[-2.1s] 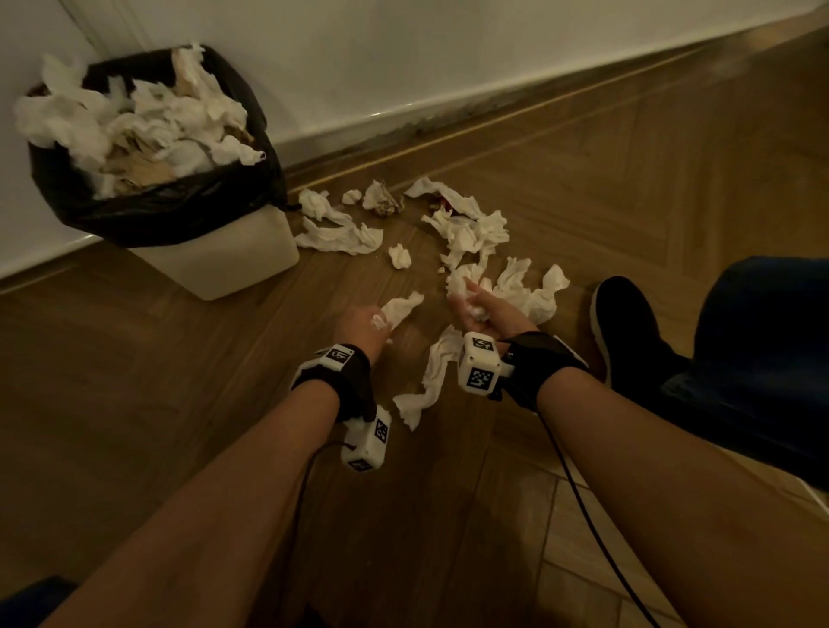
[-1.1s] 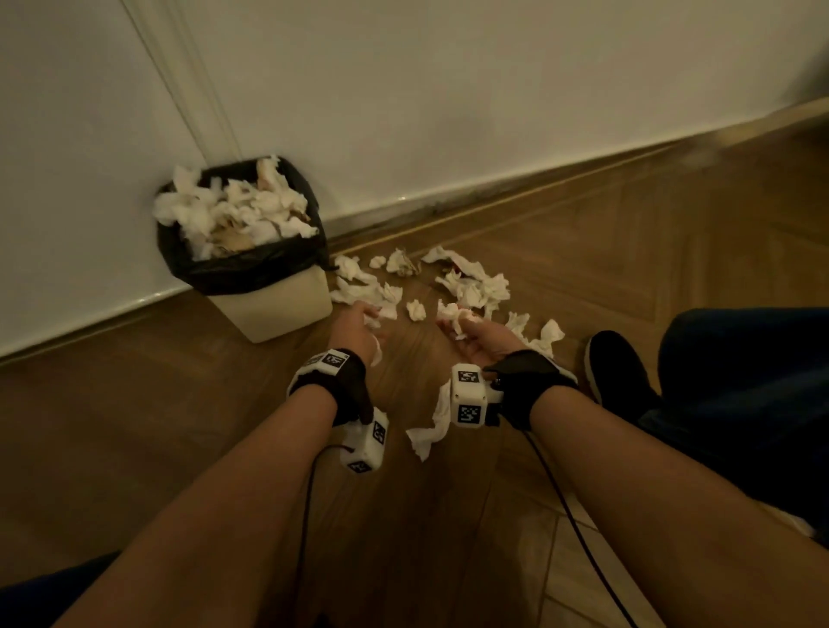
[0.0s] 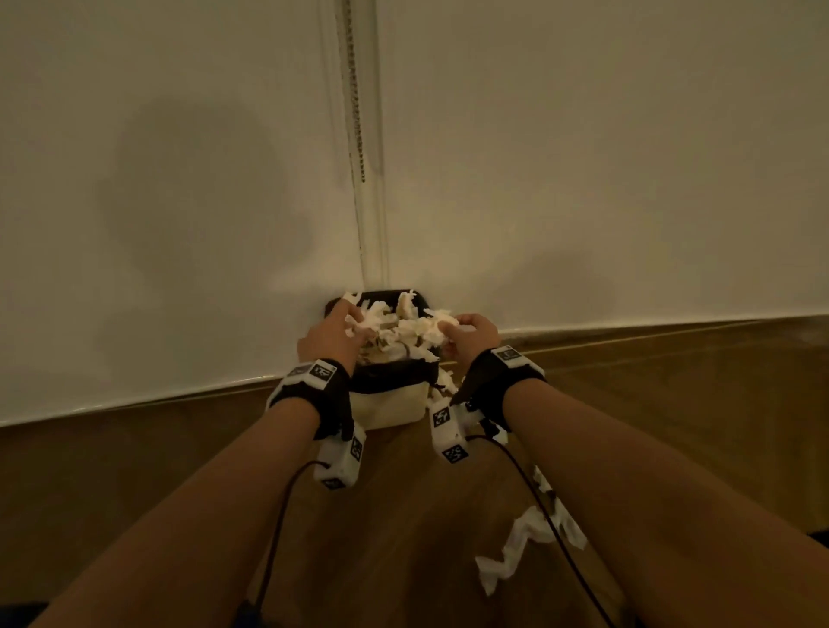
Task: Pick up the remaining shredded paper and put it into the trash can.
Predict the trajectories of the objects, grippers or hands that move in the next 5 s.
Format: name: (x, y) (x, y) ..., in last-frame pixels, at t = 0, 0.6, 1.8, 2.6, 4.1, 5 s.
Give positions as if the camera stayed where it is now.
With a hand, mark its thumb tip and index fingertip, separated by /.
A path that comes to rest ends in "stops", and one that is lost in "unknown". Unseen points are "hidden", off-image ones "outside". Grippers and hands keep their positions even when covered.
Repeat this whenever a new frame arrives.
crumpled white tissue wad: (440, 325) (403, 335) hidden hidden hidden hidden
long white tissue strip: (514, 543) (514, 543) (514, 543) (531, 543) (501, 476) (498, 449)
ragged white tissue: (567, 526) (567, 526) (567, 526) (619, 504) (628, 513) (585, 485)
left hand: (372, 326)/(362, 322) (377, 345)/(371, 355) (479, 582)/(551, 532) (526, 552)/(521, 540) (494, 484)/(498, 471) (484, 463)/(493, 435)
right hand: (439, 325)/(448, 324) (398, 354)/(404, 354) (600, 466)/(583, 458) (570, 532)/(584, 515) (615, 492)/(603, 495) (567, 468)/(550, 469)

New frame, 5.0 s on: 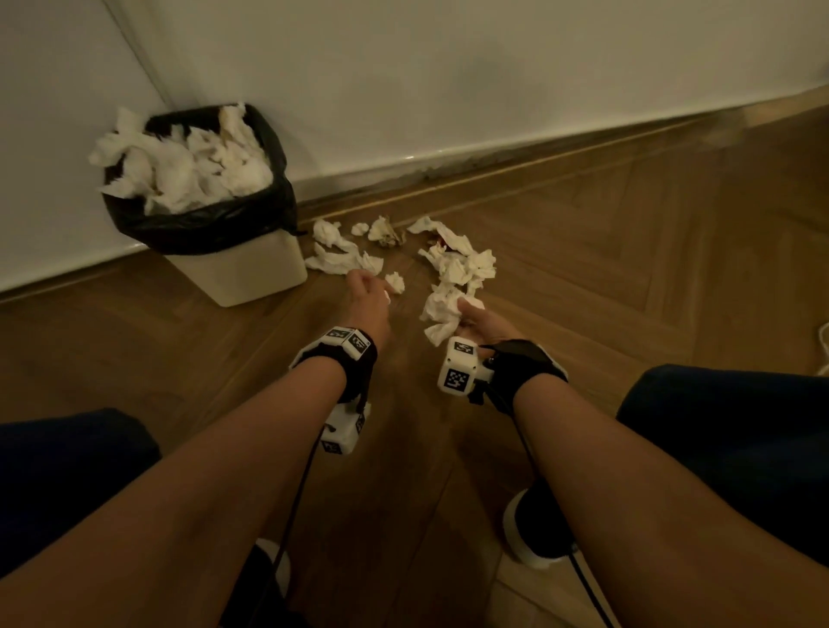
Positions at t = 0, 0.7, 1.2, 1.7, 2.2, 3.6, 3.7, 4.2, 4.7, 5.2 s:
long white tissue strip: (386, 297) (137, 140) hidden hidden hidden hidden hidden hidden hidden hidden
ragged white tissue: (456, 311) (258, 124) hidden hidden hidden hidden hidden hidden hidden hidden
small white paper ball: (395, 282) (395, 282) (395, 282) (395, 282) (395, 282) (395, 282) (395, 282) (395, 282) (376, 276) (359, 274)
left hand: (371, 314)/(380, 282) (125, 134)/(139, 125) (154, 146)/(154, 156) (132, 119)/(146, 130) (54, 109)/(95, 133) (363, 294)/(364, 279) (370, 290)/(369, 276) (400, 282)/(371, 270) (374, 276)/(370, 278) (357, 273)/(352, 275)
right hand: (459, 302)/(443, 307) (257, 141)/(268, 126) (196, 106)/(210, 117) (178, 115)/(201, 132) (284, 96)/(269, 111) (441, 331)/(410, 296) (439, 324)/(414, 295) (435, 315)/(428, 312) (436, 315)/(427, 310) (471, 272)/(462, 270)

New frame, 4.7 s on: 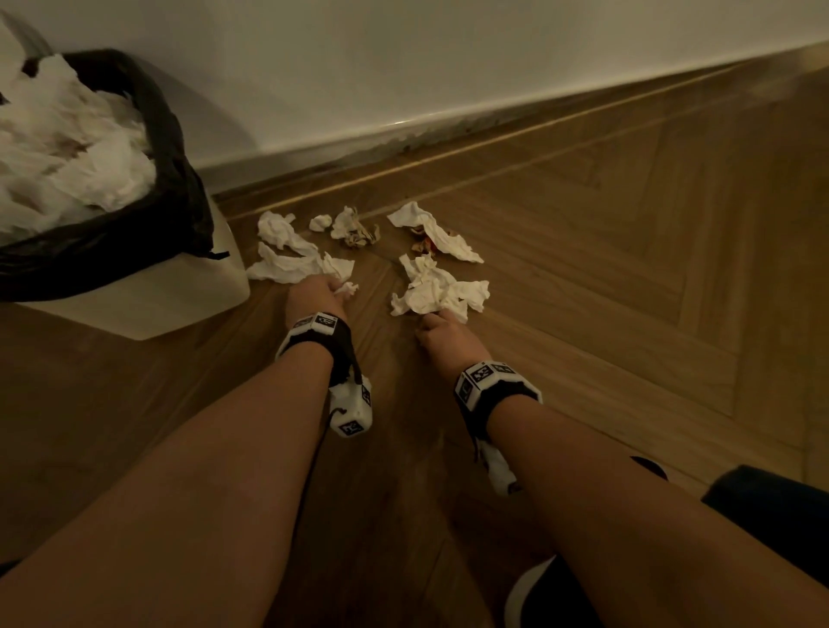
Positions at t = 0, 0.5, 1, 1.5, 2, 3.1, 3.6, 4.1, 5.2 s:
small white paper ball: (346, 289) (323, 289) (314, 291) (255, 193) outside hidden hidden hidden hidden
large crumpled white tissue: (440, 291) (448, 289) (439, 308) (364, 168) outside (8, 112) hidden hidden hidden
left hand: (343, 288)/(339, 289) (319, 288)/(315, 287) (320, 287)/(318, 284) (262, 197)/(261, 185) outside (53, 186)/(51, 185) unknown
right hand: (422, 341)/(412, 332) (468, 288)/(456, 283) (446, 301)/(437, 313) (395, 180)/(362, 183) outside (27, 238)/(83, 118) unknown

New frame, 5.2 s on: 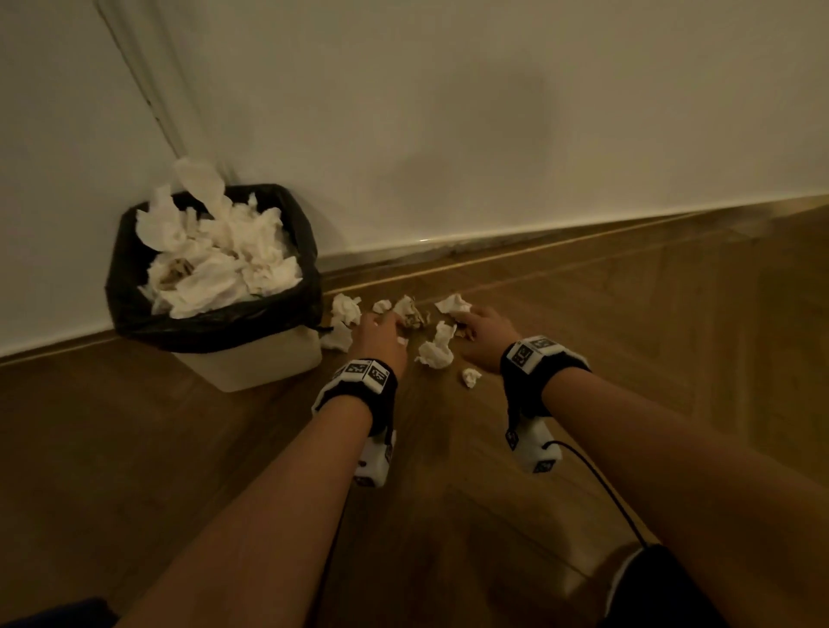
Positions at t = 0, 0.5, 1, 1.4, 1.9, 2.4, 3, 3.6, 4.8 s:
bunch of white tissue strips: (342, 324) (342, 324) (371, 326) (378, 345) (369, 319) (348, 258) hidden hidden hidden
torn white tissue scraps: (437, 348) (437, 348) (438, 341) (440, 351) (446, 339) (411, 266) (264, 228) hidden hidden
left hand: (397, 340)/(394, 316) (405, 344)/(382, 294) (379, 342)/(364, 319) (370, 356)/(367, 342) (393, 344)/(414, 333) (351, 268)/(378, 247) (169, 262)/(184, 230) (215, 263)/(213, 289) (303, 213)/(319, 206)
right hand: (461, 345)/(450, 311) (439, 397)/(415, 359) (431, 360)/(424, 352) (445, 365)/(438, 349) (447, 334)/(443, 328) (413, 277)/(403, 261) (266, 225)/(268, 235) (243, 255)/(258, 257) (370, 208)/(349, 209)

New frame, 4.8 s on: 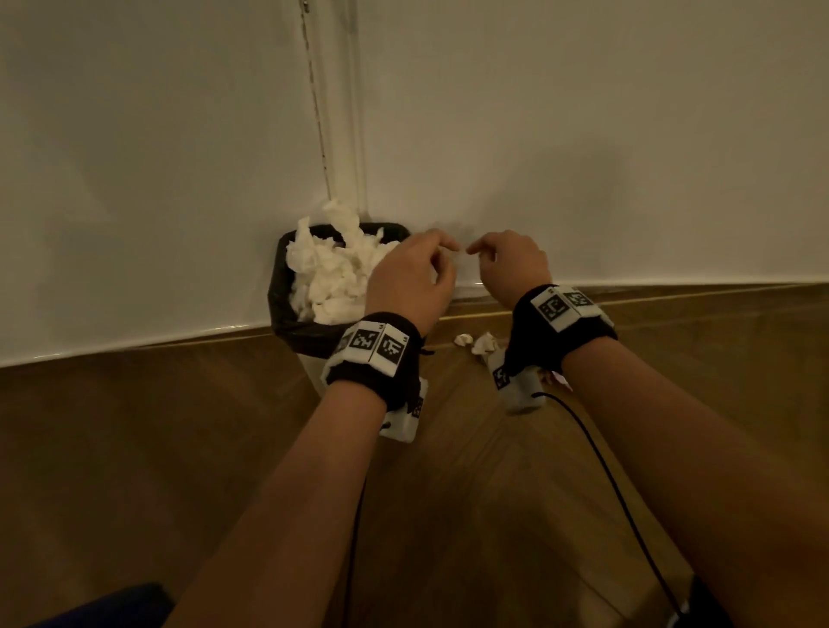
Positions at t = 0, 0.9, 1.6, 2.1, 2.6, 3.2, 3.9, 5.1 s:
brown-stained crumpled paper: (484, 344) (484, 344) (499, 342) (503, 347) (489, 345) (461, 339) hidden hidden
tiny white paper ball: (462, 341) (462, 341) (473, 339) (482, 338) hidden hidden hidden hidden
white paper strip with red scrap: (557, 379) (557, 379) (537, 345) (588, 372) (611, 395) (591, 300) (440, 236) hidden
left hand: (445, 251)/(457, 246) (512, 370)/(494, 321) (492, 350)/(485, 337) (495, 353)/(491, 351) (488, 357)/(491, 335) (449, 321)/(473, 321) (304, 247)/(332, 227) unknown
right hand: (488, 250)/(466, 249) (541, 381)/(544, 340) (538, 365)/(530, 348) (591, 363)/(589, 363) (607, 366)/(599, 381) (572, 289)/(576, 288) (434, 221)/(417, 208) unknown

